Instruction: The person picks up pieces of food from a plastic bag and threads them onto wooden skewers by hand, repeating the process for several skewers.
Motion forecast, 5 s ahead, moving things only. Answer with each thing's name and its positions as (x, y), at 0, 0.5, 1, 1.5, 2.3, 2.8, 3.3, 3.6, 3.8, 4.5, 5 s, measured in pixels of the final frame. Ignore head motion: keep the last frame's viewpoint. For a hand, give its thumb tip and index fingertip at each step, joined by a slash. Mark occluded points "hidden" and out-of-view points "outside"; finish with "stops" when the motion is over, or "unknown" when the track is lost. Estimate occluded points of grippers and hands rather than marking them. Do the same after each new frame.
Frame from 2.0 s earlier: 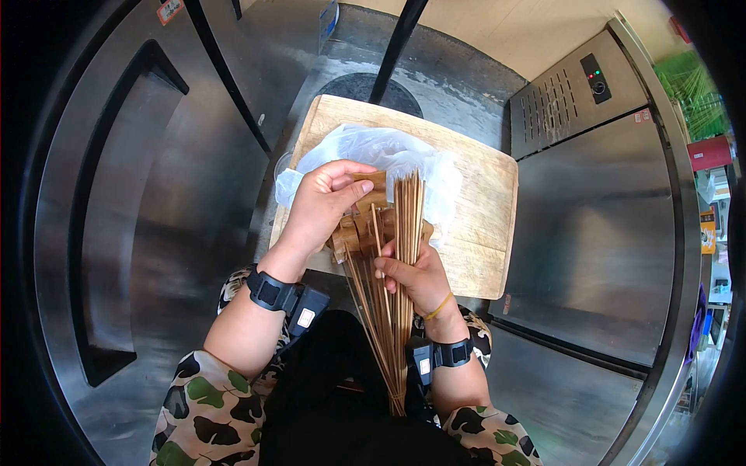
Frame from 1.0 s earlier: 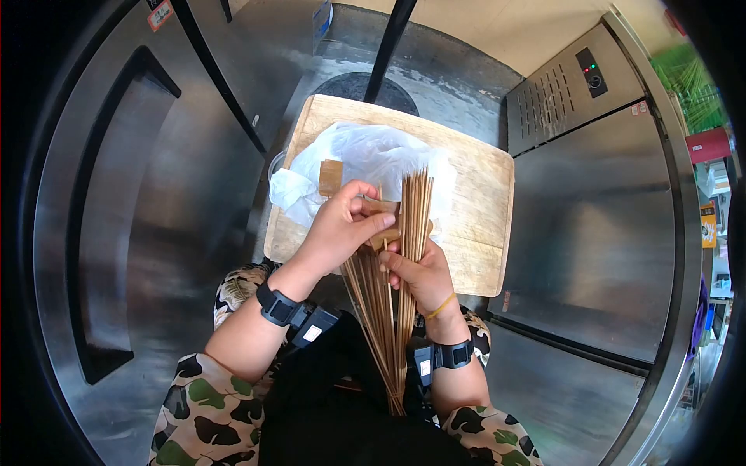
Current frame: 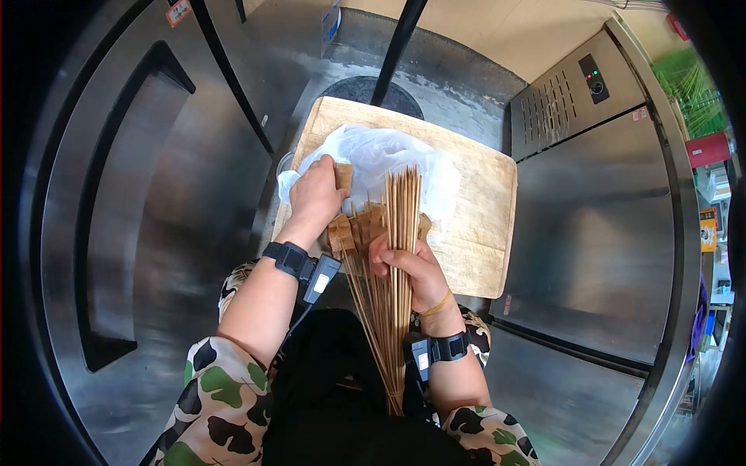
brown food slice: (343, 177) (344, 171) (350, 173) (349, 173) (348, 167) (343, 170) (342, 175) (338, 174) (340, 175) (341, 163) (349, 164)
left hand: (345, 192)/(331, 171) (344, 182)/(335, 179) (342, 182)/(338, 178) (342, 184)/(341, 183) (339, 179)/(344, 176) (335, 177)/(336, 175) (331, 177)/(337, 164) (326, 179)/(332, 170) (324, 178)/(329, 173) (349, 162)/(348, 148) (363, 157)/(363, 151)
right hand: (386, 254)/(378, 255) (385, 256)/(379, 257) (381, 253)/(376, 255) (384, 253)/(379, 255) (382, 253)/(376, 254) (379, 254)/(375, 254) (377, 254)/(373, 254) (379, 254)/(374, 256) (380, 254)/(374, 255) (371, 252)/(371, 248) (370, 248)/(371, 247)

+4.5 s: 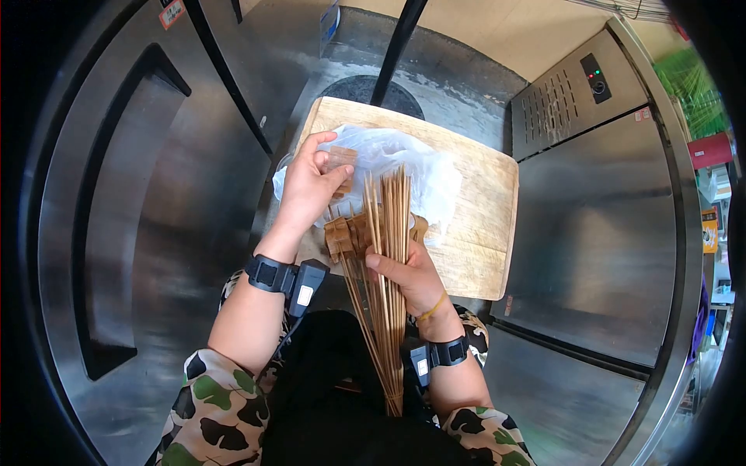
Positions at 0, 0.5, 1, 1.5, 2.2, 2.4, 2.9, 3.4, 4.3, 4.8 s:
brown food slice: (340, 167) (350, 168) (358, 174) (353, 176) (345, 164) (347, 166) (354, 183) (356, 181) (364, 190) (368, 197)
left hand: (348, 165)/(347, 150) (362, 160)/(363, 153) (370, 167)/(368, 165) (367, 174)/(361, 169) (344, 153)/(347, 152) (346, 155)/(351, 153) (358, 180)/(358, 182) (357, 171)/(362, 163) (360, 180)/(367, 174) (370, 195)/(373, 186)

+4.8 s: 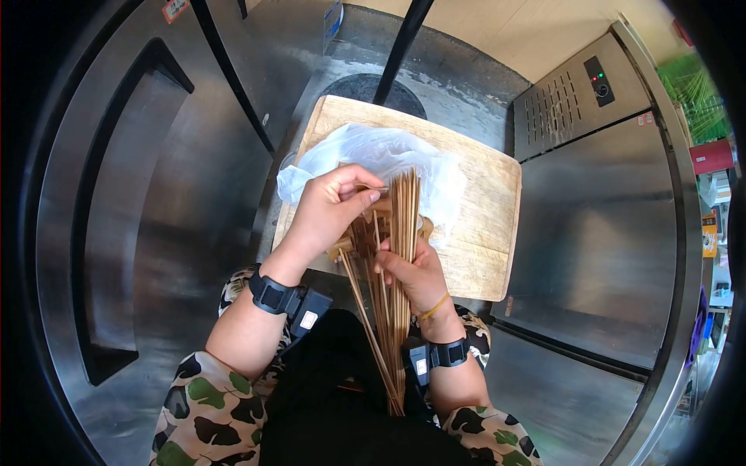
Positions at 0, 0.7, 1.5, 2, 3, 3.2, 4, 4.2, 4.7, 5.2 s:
brown food slice: (374, 198) (383, 217) (384, 215) hidden hidden hidden hidden hidden hidden hidden
brown food slice: hidden (344, 179) (344, 179) (346, 176) (357, 154) (362, 162) (358, 163) (355, 160) (358, 158) (362, 169)
left hand: (377, 196)/(380, 187) (385, 221)/(386, 201) (392, 229)/(395, 192) (344, 185)/(335, 172) (351, 156)/(348, 153) (362, 168)/(359, 166) (361, 164)/(359, 158) (359, 158)/(358, 154) (358, 161)/(359, 153) (363, 169)/(363, 156)
right hand: (379, 255)/(382, 248) (389, 250)/(392, 242) (406, 263)/(400, 267) (388, 254)/(380, 252) (383, 254)/(382, 248) (378, 252)/(381, 250) stops

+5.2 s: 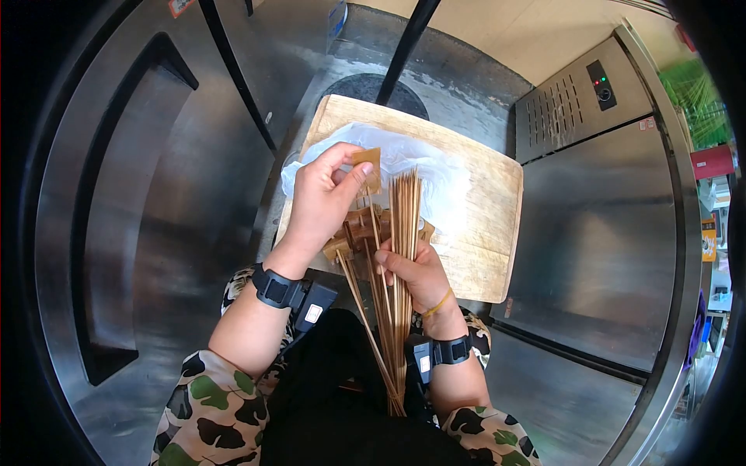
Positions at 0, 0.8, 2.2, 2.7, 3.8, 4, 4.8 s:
bundle of wooden skewers: (397, 292) (399, 293) (404, 293) (409, 295) (411, 352) (425, 369) (470, 359)
brown food slice: (367, 169) (370, 193) (393, 222) (395, 219) hidden hidden hidden
left hand: (369, 170)/(368, 157) (371, 178)/(377, 180) (393, 216)/(385, 205) (389, 215)/(383, 208) (393, 353)/(411, 354) (407, 383)/(417, 368) (464, 363)/(467, 358)
right hand: (379, 256)/(380, 251) (380, 255)/(381, 252) (391, 251)/(393, 247) (402, 255)/(393, 263) (419, 287)/(418, 301) (451, 320)/(447, 327) (508, 301)/(499, 305)

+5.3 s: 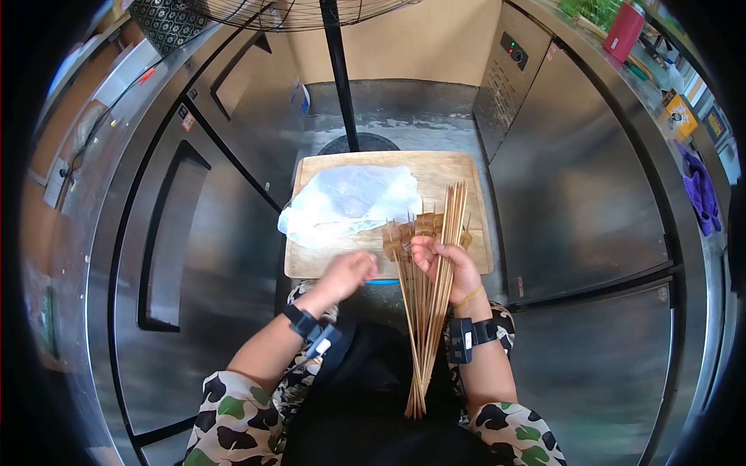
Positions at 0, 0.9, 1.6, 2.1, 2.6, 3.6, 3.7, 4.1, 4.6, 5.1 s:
bundle of wooden skewers: (435, 299) (435, 267) (426, 265) (430, 255) (425, 271) (401, 266) (398, 263) stops
white plastic bag: (350, 199) (358, 188) (355, 197) (365, 197) (335, 204) stops
brown food slice: hidden hidden hidden hidden (349, 203) (376, 182) (373, 180) (373, 182) (377, 180) (373, 185)
left hand: (371, 256)/(374, 273) (380, 189)/(381, 167) (357, 189)/(349, 178) (370, 186)/(369, 174) (349, 206)/(351, 187) (374, 177)/(376, 173) (374, 176)/(375, 171) (374, 172)/(374, 172) (389, 185)/(381, 173) (376, 181)/(375, 176)
right hand: (438, 245)/(422, 239) (427, 237)/(415, 234) (417, 237)/(408, 234) (418, 235)/(411, 232) (414, 238)/(407, 236) (391, 234)/(392, 230) (388, 232)/(389, 228) stops

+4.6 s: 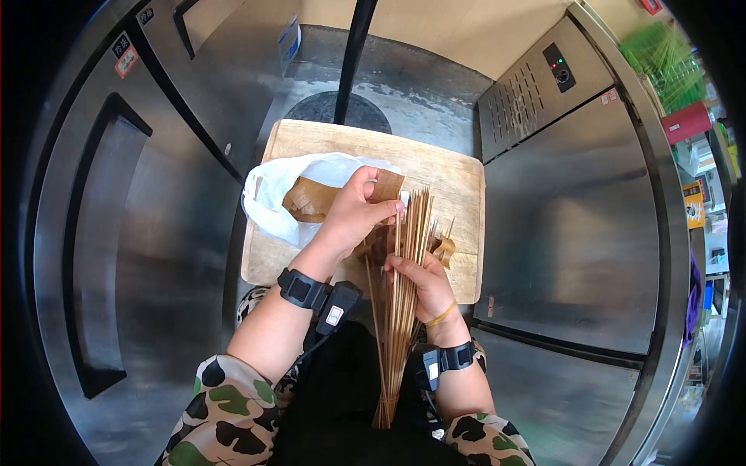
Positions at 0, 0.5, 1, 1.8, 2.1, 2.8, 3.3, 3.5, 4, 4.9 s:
brown food slice: (387, 191) (379, 195) (375, 179) (389, 190) (375, 185) (382, 212) (386, 207) (385, 204) (394, 230) hidden
left hand: (403, 203)/(393, 180) (386, 193)/(383, 182) (372, 170)/(378, 167) (387, 190)/(397, 184) (375, 179)/(374, 159) (385, 193)/(392, 196) (381, 188)/(389, 182) (386, 196)/(391, 187) (398, 230)/(396, 218) (351, 197)/(347, 187)
right hand: (396, 259)/(394, 258) (391, 262)/(393, 260) (381, 264)/(386, 260) (384, 260)/(388, 259) (381, 261)/(385, 260) (382, 263)/(388, 259) (385, 261)/(391, 258) (385, 261)/(391, 258) (391, 260)/(396, 255) (400, 260)/(390, 261)

